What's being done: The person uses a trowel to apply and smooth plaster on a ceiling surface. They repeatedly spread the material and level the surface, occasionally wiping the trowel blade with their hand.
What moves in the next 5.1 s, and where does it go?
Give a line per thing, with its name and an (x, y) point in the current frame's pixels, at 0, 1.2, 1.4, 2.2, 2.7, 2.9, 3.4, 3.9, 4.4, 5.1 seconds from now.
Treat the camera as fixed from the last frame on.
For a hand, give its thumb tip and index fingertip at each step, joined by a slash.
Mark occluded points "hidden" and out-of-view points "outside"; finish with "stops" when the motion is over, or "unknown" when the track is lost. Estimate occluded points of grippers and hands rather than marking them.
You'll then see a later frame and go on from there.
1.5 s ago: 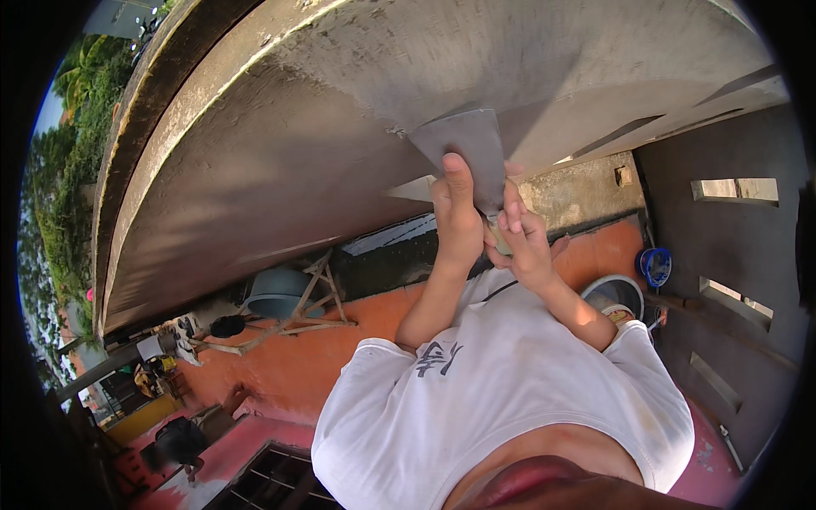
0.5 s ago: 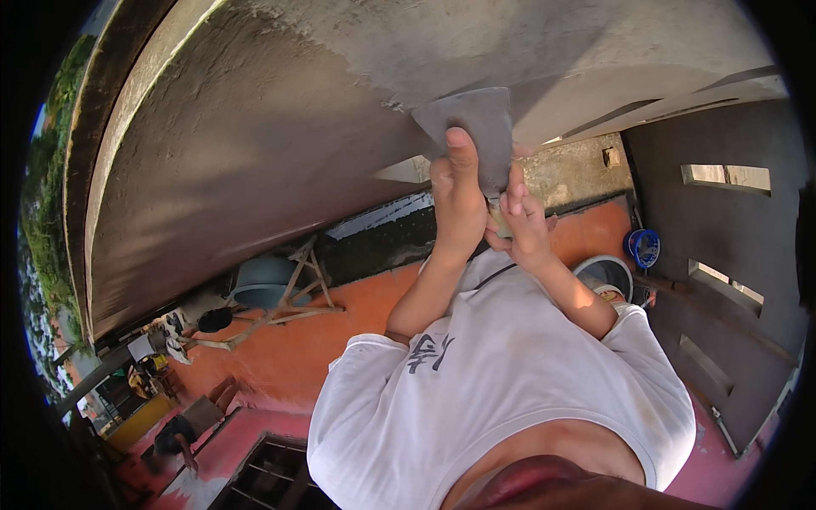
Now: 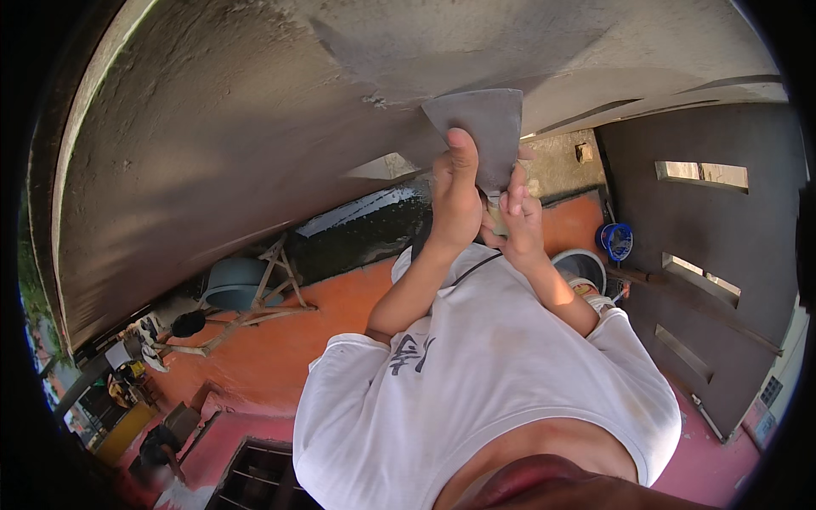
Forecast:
metal putty knife with pale green handle: (486, 147) (465, 121) (482, 132) (474, 121) (485, 134) (476, 130) (483, 127) (480, 124) (466, 129) (453, 136)
left hand: (446, 133)/(523, 157) (388, 124)/(510, 151) (429, 126)/(520, 159) (404, 115)/(526, 147) (430, 121)/(529, 156) (414, 120)/(528, 152) (427, 107)/(532, 151) (431, 108)/(531, 149) (422, 109)/(513, 143) (413, 107)/(501, 145)
right hand: (507, 198)/(500, 217) (496, 189)/(499, 212) (503, 190)/(502, 214) (503, 188)/(502, 208) (502, 202)/(513, 207) (505, 195)/(501, 212) (509, 192)/(499, 195) (502, 186)/(485, 171) (497, 186)/(475, 182) (487, 184)/(451, 184)

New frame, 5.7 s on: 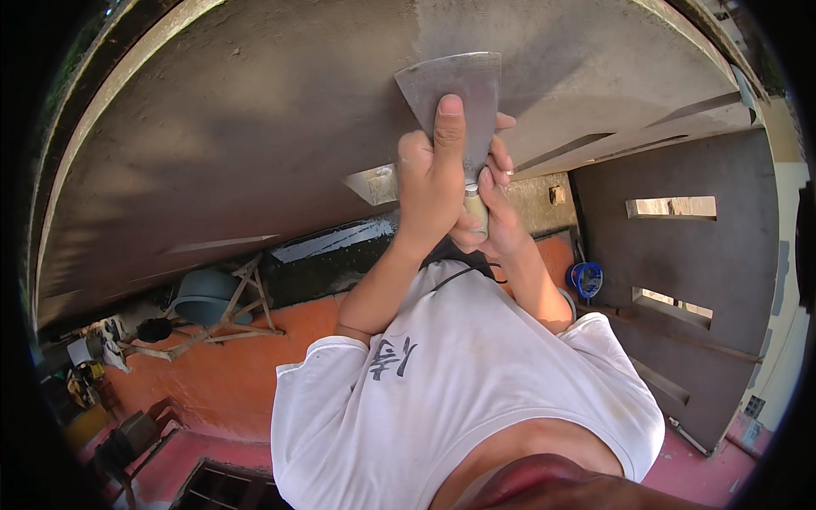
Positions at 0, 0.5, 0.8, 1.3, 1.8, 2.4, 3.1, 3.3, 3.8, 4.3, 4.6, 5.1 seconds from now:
metal putty knife with pale green handle: (464, 122) (423, 203) (458, 214) (500, 254) (569, 276) (588, 258) (471, 186) (468, 173) (485, 136) (470, 135) stops
left hand: (445, 92)/(504, 129) (412, 194)/(445, 202) (454, 197)/(475, 223) (507, 249)/(500, 275) (563, 301)/(563, 301) (574, 306)/(572, 304) (481, 267)/(453, 241) (481, 247)/(458, 223) (499, 213)/(476, 190) (497, 209)/(468, 190) (489, 208)/(461, 191) (497, 209)/(468, 191)
right hand: (483, 171)/(467, 178) (467, 216)/(448, 204) (478, 194)/(453, 181) (510, 212)/(498, 203) (584, 259)/(584, 262) (611, 214)/(590, 211) (498, 195)/(472, 218) (458, 197)/(449, 208) (449, 147)/(448, 176) (439, 151)/(436, 183) (434, 151)/(430, 181) (439, 152)/(437, 183)

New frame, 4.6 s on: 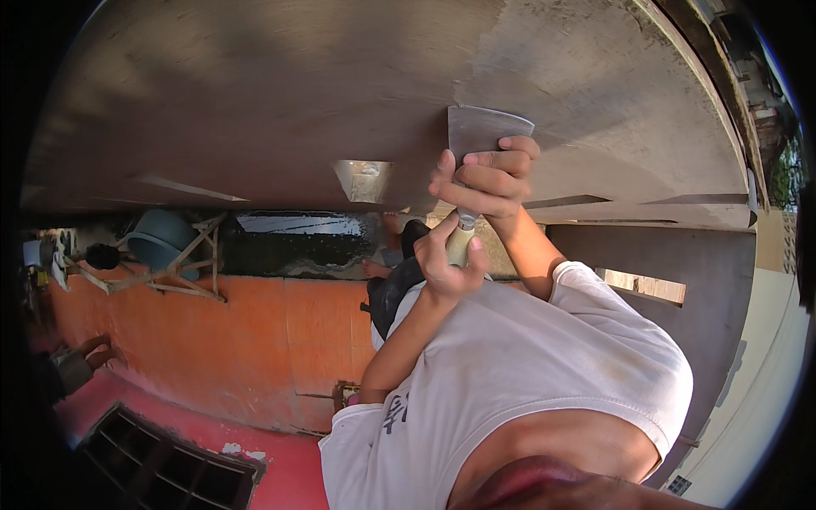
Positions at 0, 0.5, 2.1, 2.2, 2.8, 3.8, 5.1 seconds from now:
left hand: (478, 235)/(455, 210) (485, 239)/(462, 212) (458, 250)/(434, 219) (457, 250)/(434, 219) (452, 236)/(429, 208) (474, 233)/(448, 206) (464, 231)/(454, 206)
right hand: (444, 160)/(432, 188) (448, 162)/(437, 193) (430, 154)/(409, 199) (430, 153)/(408, 198) (428, 144)/(410, 185) (435, 142)/(425, 188) (444, 126)/(445, 174)

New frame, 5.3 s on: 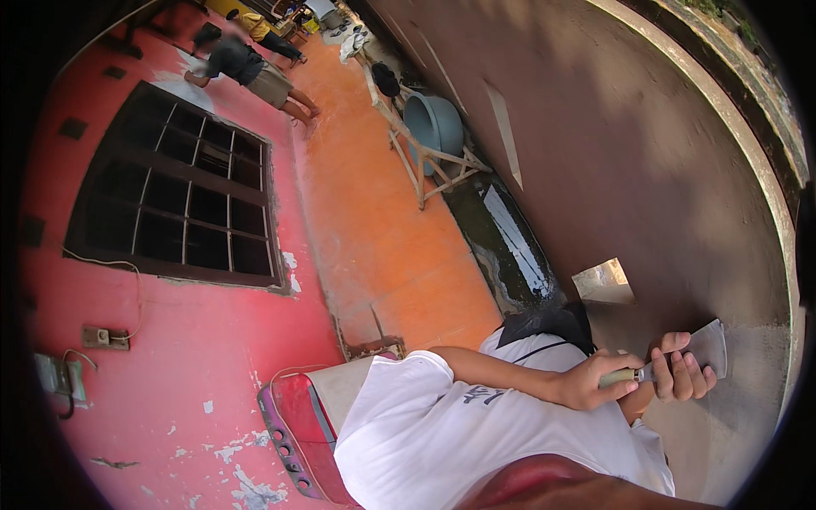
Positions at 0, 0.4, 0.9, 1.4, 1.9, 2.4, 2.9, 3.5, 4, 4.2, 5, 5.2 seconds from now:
metal putty knife with pale green handle: (680, 362) (678, 358) (691, 355) (689, 353) (685, 342) (689, 361) (688, 365) (681, 360) (676, 343) (675, 342) (688, 388) (689, 433)
left hand: (631, 388)/(643, 369) (632, 384)/(641, 367) (635, 394)/(655, 376) (636, 389)/(646, 383) (629, 370)/(638, 366) (629, 391)/(640, 383) (629, 396)/(640, 389) (619, 386)/(630, 379) (623, 360)/(626, 351) (623, 354)/(625, 348) (626, 403)/(640, 390) (636, 399)/(670, 379)
right hand: (685, 331)/(659, 352) (688, 325)/(663, 345) (689, 326)/(664, 353) (681, 330)/(655, 352) (675, 317)/(652, 340) (680, 335)/(655, 356) (676, 338)/(650, 363) (668, 332)/(644, 352) (671, 315)/(643, 330) (672, 311)/(645, 325) (690, 355)/(660, 378) (704, 400)/(671, 420)

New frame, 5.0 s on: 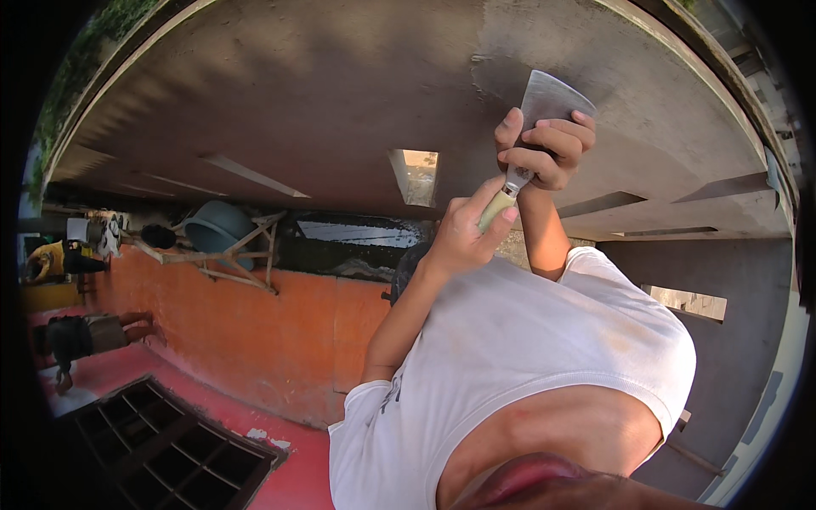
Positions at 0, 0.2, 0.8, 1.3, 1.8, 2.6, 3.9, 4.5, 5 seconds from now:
metal putty knife with pale green handle: (538, 134) (589, 151) (602, 139) (605, 138) (608, 147) (607, 140) (512, 110) (507, 124) (500, 123)
left hand: (510, 208)/(511, 188) (504, 195)/(512, 150) (489, 92)/(453, 43) (500, 126)/(505, 80) (535, 136)/(509, 73) (506, 177)/(513, 140) (495, 185)/(495, 172) (484, 194)/(487, 186) (477, 197)/(479, 188)
right hand: (501, 117)/(502, 159) (563, 120)/(560, 166) (580, 114)/(576, 158) (585, 117)/(582, 161) (591, 113)/(590, 152) (586, 116)/(586, 158) (471, 104)/(474, 144) (465, 118)/(469, 156) (458, 115)/(460, 158)

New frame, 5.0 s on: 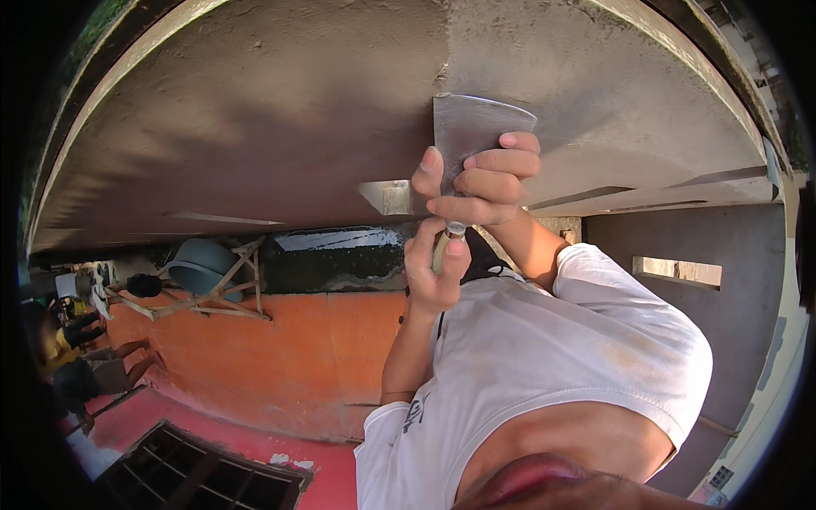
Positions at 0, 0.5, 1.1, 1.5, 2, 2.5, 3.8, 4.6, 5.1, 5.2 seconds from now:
metal putty knife with pale green handle: (473, 156) (465, 157) (462, 158) (442, 207) (289, 295) (310, 295) (450, 179) stops
left hand: (456, 243)/(456, 226) (445, 241)/(444, 223) (447, 245)/(447, 221) (447, 290)/(444, 258) (320, 328)/(316, 307) (339, 328)/(334, 308) (438, 256)/(450, 234) (438, 248)/(438, 248) (429, 250)/(426, 229) (428, 250)/(425, 229)
right hand: (422, 157)/(431, 212) (411, 154)/(422, 210) (413, 155)/(423, 204) (407, 213)/(414, 245) (419, 186)/(403, 171) (496, 129)/(422, 105) (465, 167)/(462, 156) (472, 170)/(473, 142) (468, 163)/(470, 134) (468, 163)/(469, 132)

